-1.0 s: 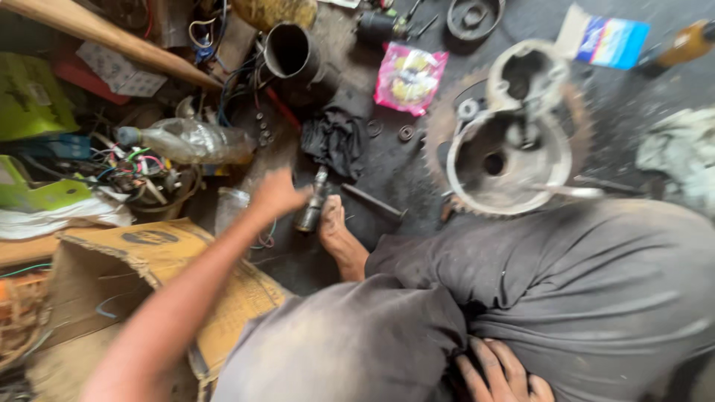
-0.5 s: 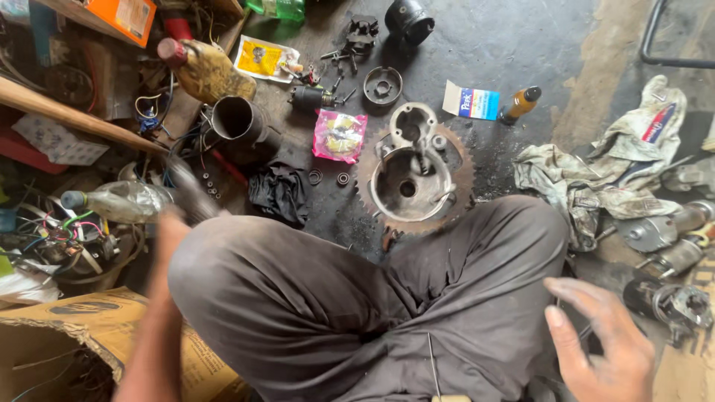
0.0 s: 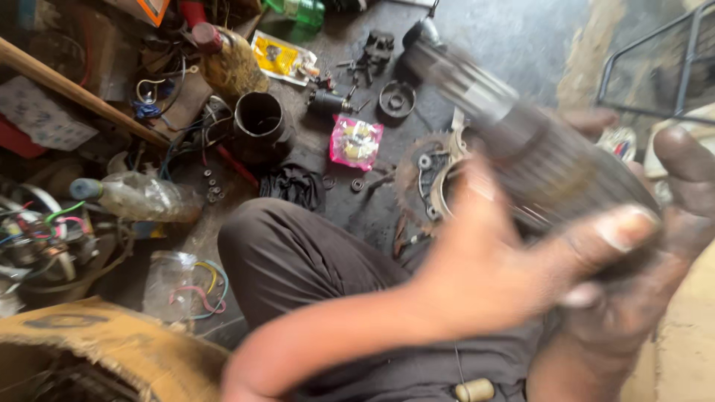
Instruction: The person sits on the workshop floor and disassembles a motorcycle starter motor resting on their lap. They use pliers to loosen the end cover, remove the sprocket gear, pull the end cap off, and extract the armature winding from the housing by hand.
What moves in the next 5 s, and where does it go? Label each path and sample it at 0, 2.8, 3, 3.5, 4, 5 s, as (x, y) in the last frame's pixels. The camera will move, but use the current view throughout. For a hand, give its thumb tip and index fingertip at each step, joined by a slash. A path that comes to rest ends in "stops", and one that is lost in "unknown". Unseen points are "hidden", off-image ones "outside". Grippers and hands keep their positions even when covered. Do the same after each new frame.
starter motor armature: (547, 168) (698, 278) (714, 269) (579, 179) (505, 182) (483, 191)
aluminium starter housing with long bolts: (456, 179) (456, 179) (456, 179) (467, 184) stops
left hand: (683, 275)/(648, 159) (408, 87)/(408, 70) (403, 98)/(397, 78) (439, 232)/(448, 133) (447, 214)/(445, 154) (451, 197)/(452, 150)
right hand: (646, 240)/(677, 162) outside outside (554, 184)/(602, 130) (497, 203)/(501, 146) (478, 220)/(503, 152)

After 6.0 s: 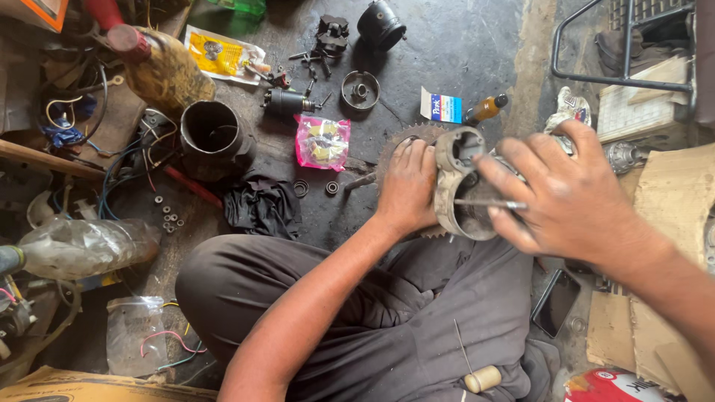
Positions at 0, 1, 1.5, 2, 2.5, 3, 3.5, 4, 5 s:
starter motor armature: (492, 195) (474, 191) (482, 195) (478, 197) (478, 193) (502, 195) (496, 193) (498, 195) (503, 198)
aluminium starter housing with long bolts: (461, 188) (457, 183) (452, 174) (446, 177) (446, 175) (427, 163) (416, 170) (414, 183) (413, 183)
left hand: (455, 196)/(432, 152) (453, 202)/(426, 147) (447, 198)/(423, 140) (446, 195)/(422, 147) (442, 207)/(425, 146) (510, 231)/(523, 164) (499, 229)/(522, 173) (527, 226)/(495, 160) (514, 224)/(504, 164)
right hand: (493, 206)/(494, 156) (473, 217)/(512, 166) (493, 228)/(489, 154) (498, 235)/(509, 168) (492, 229)/(508, 165) (430, 233)/(489, 178) (452, 212)/(480, 171) (454, 205)/(490, 165) (463, 222)/(485, 163)

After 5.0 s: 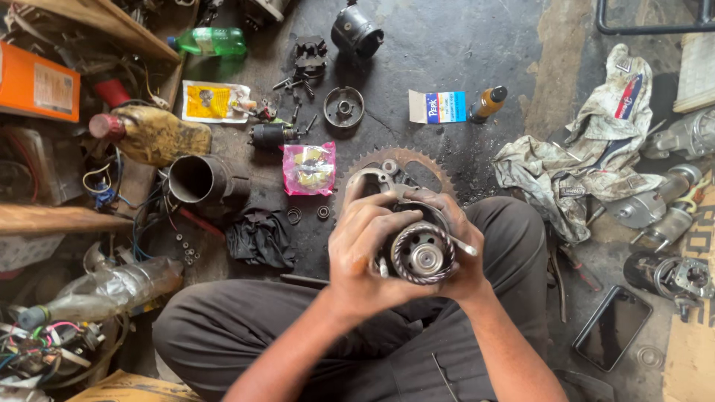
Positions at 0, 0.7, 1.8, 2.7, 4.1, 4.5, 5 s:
starter motor armature: (421, 252) (422, 251) (424, 254) (424, 252) (422, 253) (435, 239) (434, 231)
aluminium starter housing with long bolts: (393, 205) (392, 198) (392, 249) (393, 247) (401, 240) (401, 238) (393, 237)
left hand: (442, 281)/(416, 215) (439, 275)/(404, 218) (372, 278)/(419, 181) (379, 280)/(405, 195) (387, 284)/(398, 193) (391, 251)/(393, 194) (400, 264)/(386, 188)
right hand: (399, 270)/(425, 199) (396, 260)/(429, 199) (429, 300)/(385, 230) (430, 288)/(395, 219) (442, 292)/(407, 223) (453, 264)/(438, 214) (439, 274)/(448, 195)

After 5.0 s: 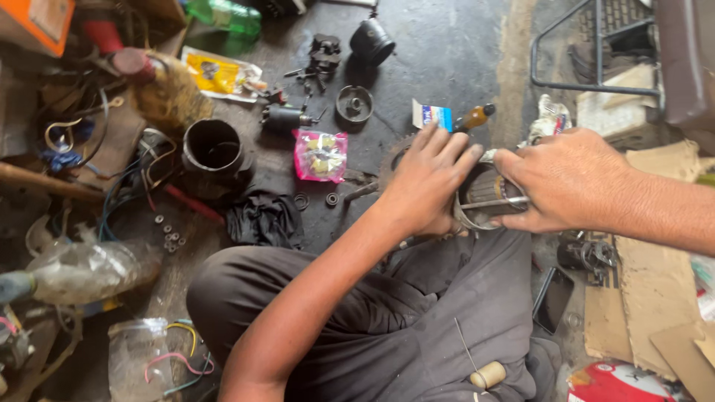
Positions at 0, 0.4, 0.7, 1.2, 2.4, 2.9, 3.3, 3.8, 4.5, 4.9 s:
starter motor armature: (498, 190) (524, 194) (518, 191) (500, 193) (484, 202) (474, 145) (480, 141) (472, 148) (471, 138) (478, 135)
aluminium starter housing with long bolts: (469, 192) (460, 180) (444, 174) (456, 158) (438, 155) (471, 167) (473, 167) (473, 167) (485, 170) (473, 166)
left hand: (465, 220)/(477, 146) (548, 214)/(513, 162) (535, 204)/(522, 159) (509, 217)/(513, 168) (488, 224)/(498, 172) (499, 162)/(448, 131) (502, 138)/(477, 118) (492, 152)/(473, 118) (482, 169)/(449, 93) (475, 187)/(407, 94)
right hand: (503, 224)/(511, 160) (587, 166)/(559, 144) (543, 188)/(504, 174) (508, 164)/(478, 156) (433, 131)/(421, 149) (494, 144)/(489, 138) (482, 162)/(482, 142) (486, 166)/(477, 144) (516, 173)/(495, 92) (484, 168)/(452, 134)

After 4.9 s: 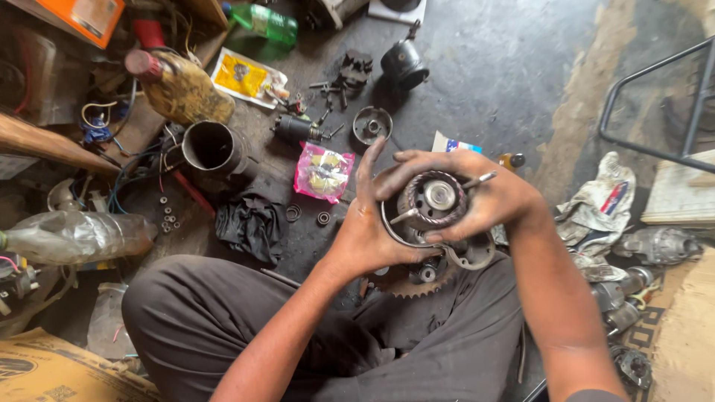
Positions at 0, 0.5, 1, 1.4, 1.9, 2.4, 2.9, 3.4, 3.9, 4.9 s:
starter motor armature: (433, 201) (440, 203) (432, 207) (428, 212) (439, 202) (458, 197) (449, 198) (447, 196) (447, 198) (453, 203)
aluminium starter housing with long bolts: (433, 231) (426, 235) (432, 228) (426, 236) (430, 254) (468, 251) (455, 247) (453, 244) (454, 241) (458, 250)
left hand: (434, 255)/(377, 137) (434, 252)/(409, 161) (434, 257)/(414, 151) (433, 255)/(410, 161) (459, 245)/(414, 170) (483, 207)/(429, 150) (478, 210)/(460, 175) (472, 212)/(460, 176) (470, 218)/(460, 179) (494, 214)/(437, 171)
right hand: (434, 240)/(400, 194) (424, 239)/(422, 176) (481, 208)/(454, 168) (436, 245)/(457, 190) (461, 239)/(466, 148) (468, 265)/(464, 241) (471, 261)/(466, 230) (471, 259)/(466, 226) (476, 256)/(467, 222) (467, 263)/(466, 234)

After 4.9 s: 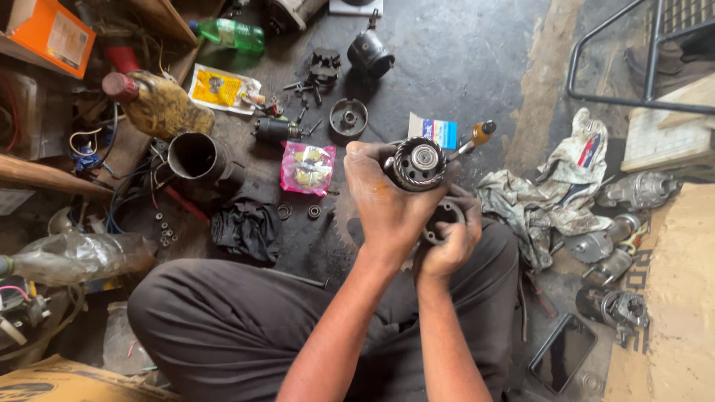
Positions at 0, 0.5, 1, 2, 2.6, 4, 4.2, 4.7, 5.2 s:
starter motor armature: (419, 164) (420, 162) (416, 165) (481, 345) (513, 391) (500, 385) (517, 401) (527, 400) (538, 398)
aluminium starter housing with long bolts: (438, 214) (434, 215) (451, 211) (404, 304) (437, 354) (443, 346) (448, 356) (456, 365) (455, 349)
left hand: (458, 169)/(399, 136) (436, 187)/(408, 131) (434, 196)/(406, 134) (339, 285)/(385, 271) (382, 333)/(412, 301) (396, 327)/(420, 296) (402, 346)/(421, 296) (442, 385)/(432, 298) (420, 347)/(423, 291)
right hand: (448, 224)/(444, 198) (446, 224)/(440, 196) (478, 212)/(470, 191) (511, 342)/(498, 283) (544, 377)/(513, 380) outside/(495, 378) (549, 393)/outside outside/(522, 377) outside/(529, 374)

